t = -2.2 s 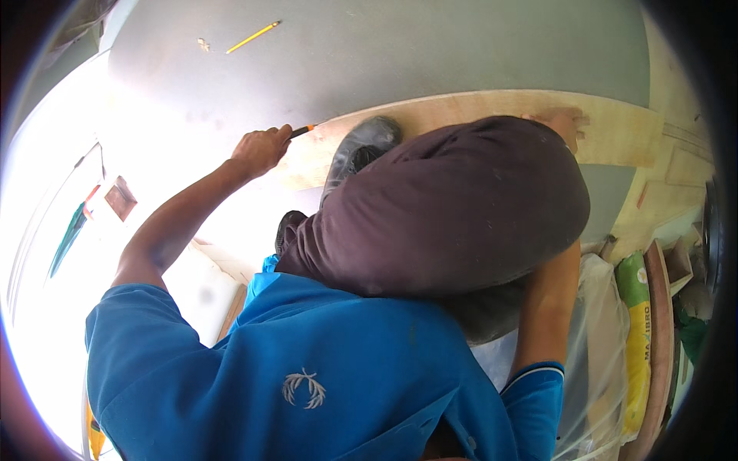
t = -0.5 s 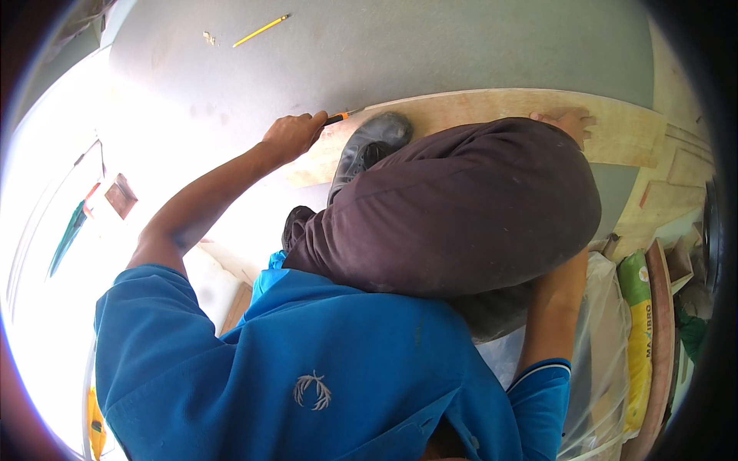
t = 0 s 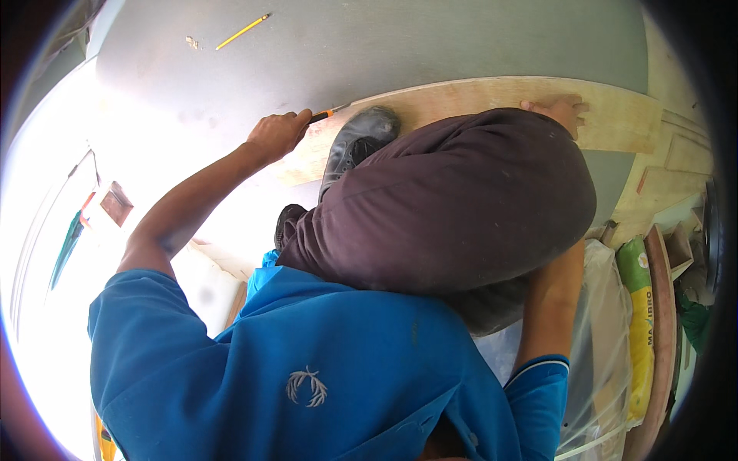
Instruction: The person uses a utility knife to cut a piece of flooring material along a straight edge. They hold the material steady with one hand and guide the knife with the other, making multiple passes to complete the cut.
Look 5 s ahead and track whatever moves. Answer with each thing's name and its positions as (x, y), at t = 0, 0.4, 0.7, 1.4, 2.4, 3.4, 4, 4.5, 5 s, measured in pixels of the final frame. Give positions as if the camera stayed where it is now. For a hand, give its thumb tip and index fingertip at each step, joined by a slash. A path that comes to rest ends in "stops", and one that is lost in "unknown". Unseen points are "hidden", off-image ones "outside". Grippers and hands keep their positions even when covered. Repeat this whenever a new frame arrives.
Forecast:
black and orange utility knife: (317, 118) (315, 118) (316, 117) (316, 116) (326, 116) (352, 107) (322, 118) (385, 98) (334, 117)
left hand: (307, 128)/(301, 123) (305, 128)/(297, 124) (306, 127)/(299, 122) (305, 128)/(298, 123) (315, 126)/(308, 121) (340, 116)/(333, 110) (311, 128)/(306, 123) (370, 107)/(367, 100) (327, 121)/(322, 116)

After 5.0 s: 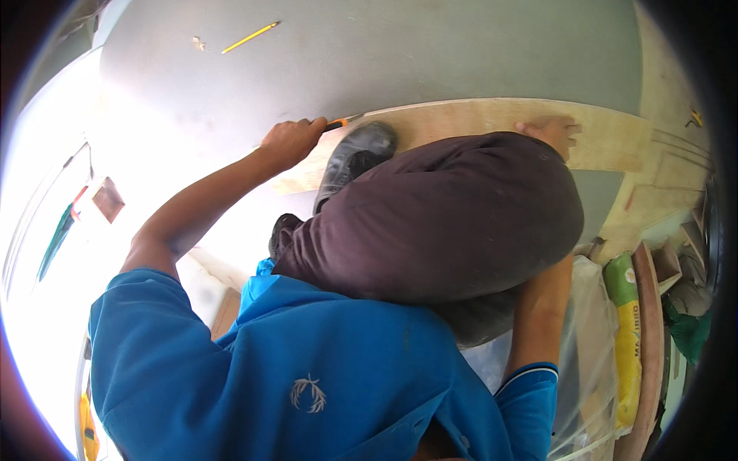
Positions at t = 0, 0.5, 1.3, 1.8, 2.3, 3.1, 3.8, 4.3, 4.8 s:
black and orange utility knife: (331, 127) (306, 132) (280, 132) (572, 79) (628, 108) (624, 110) (630, 109) (610, 106) (571, 98)
left hand: (324, 131)/(319, 125) (297, 140)/(292, 135) (278, 141)/(270, 133) (559, 82)/(570, 69) (620, 104)/(626, 99) (615, 108)/(620, 103) (624, 105)/(626, 101) (601, 105)/(605, 101) (559, 99)/(566, 92)
right hand: (522, 124)/(576, 122) (524, 124)/(579, 122) (515, 121)/(566, 113) (539, 125)/(593, 122) stops

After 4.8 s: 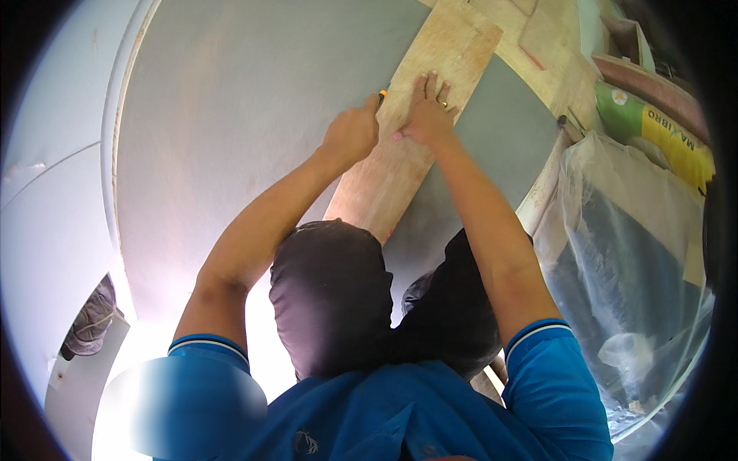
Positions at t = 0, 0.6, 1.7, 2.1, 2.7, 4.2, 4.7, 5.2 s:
black and orange utility knife: (378, 101) (374, 116) (369, 122) (359, 147) (360, 139) (363, 142) (333, 206) (353, 160)
left hand: (371, 119)/(373, 102) (366, 138)/(368, 116) (363, 147)/(366, 122) (352, 172)/(354, 143) (353, 171)/(356, 138) (359, 165)/(364, 137) (330, 225)/(331, 197) (350, 186)/(352, 154)

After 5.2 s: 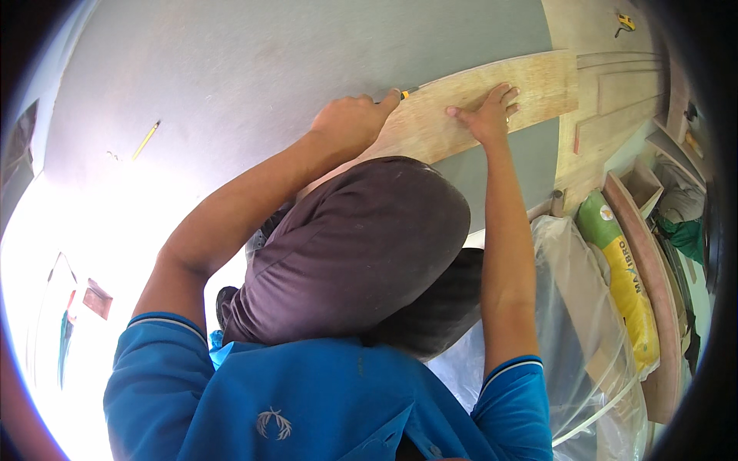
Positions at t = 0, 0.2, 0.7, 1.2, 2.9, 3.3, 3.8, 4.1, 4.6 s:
black and orange utility knife: (393, 99) (364, 115) (291, 157) (306, 144) (526, 9) (602, 89) (513, 45) (526, 43) (543, 48)
left hand: (372, 121)/(395, 93) (345, 136)/(366, 109) (272, 186)/(294, 149) (285, 171)/(306, 140) (511, 23)/(508, 17) (602, 92)/(593, 86) (511, 61)/(503, 46) (518, 49)/(524, 33) (533, 55)/(536, 44)

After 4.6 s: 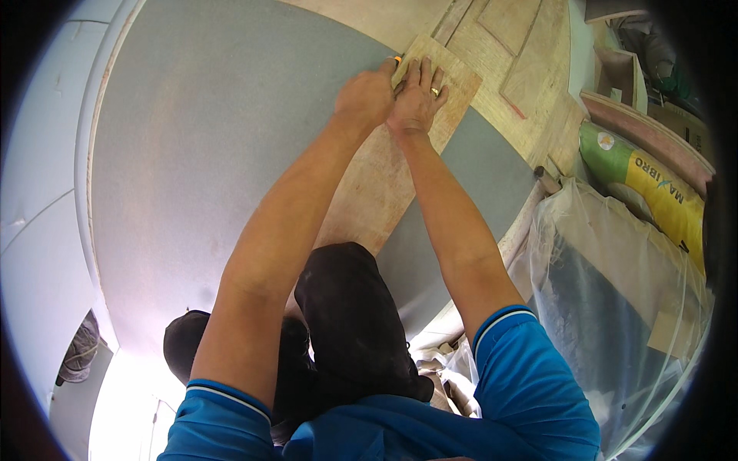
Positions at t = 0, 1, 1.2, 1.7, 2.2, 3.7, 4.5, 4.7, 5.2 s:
black and orange utility knife: (393, 65) (361, 115) (346, 148) (387, 66) (394, 64) (354, 131) (332, 146) (346, 149) (339, 159)
left hand: (388, 84)/(388, 66) (348, 140)/(359, 111) (335, 165)/(344, 138) (380, 84)/(384, 61) (386, 87)/(391, 66) (339, 162)/(349, 130) (320, 172)/(330, 140) (334, 179)/(344, 147) (333, 187)/(342, 155)
right hand: (398, 85)/(416, 60) (401, 80)/(415, 57) (401, 80)/(416, 57) (394, 82)/(416, 59) (393, 82)/(415, 58) (400, 79)/(415, 57) (381, 121)/(398, 98) stops

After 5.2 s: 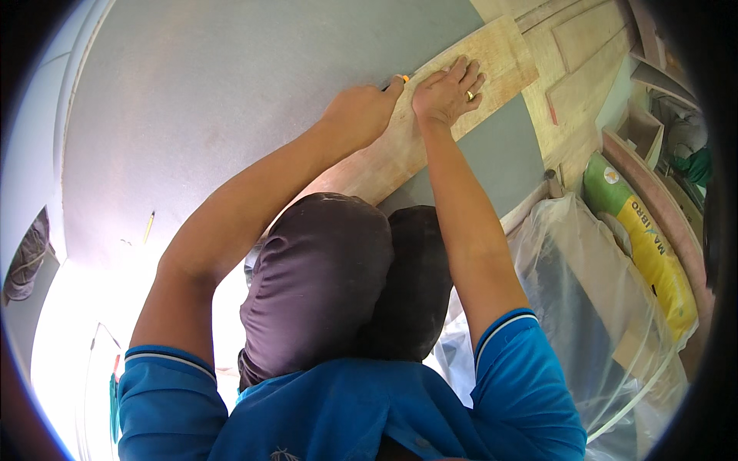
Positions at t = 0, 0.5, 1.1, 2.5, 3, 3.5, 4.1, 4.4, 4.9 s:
black and orange utility knife: (394, 84) (361, 113) (381, 91) (327, 147) (348, 124) (359, 116) (341, 134) (308, 171) (336, 132)
left hand: (378, 108)/(397, 82) (344, 141)/(364, 108) (353, 129)/(375, 92) (320, 176)/(333, 139) (324, 152)/(341, 119) (340, 142)/(361, 111) (331, 164)/(343, 131) (296, 200)/(307, 167) (321, 162)/(334, 129)
right hand: (442, 71)/(464, 58) (442, 71)/(465, 58) (444, 72)/(466, 59) (443, 68)/(464, 56) (430, 70)/(464, 57) (371, 118)/(414, 95) stops

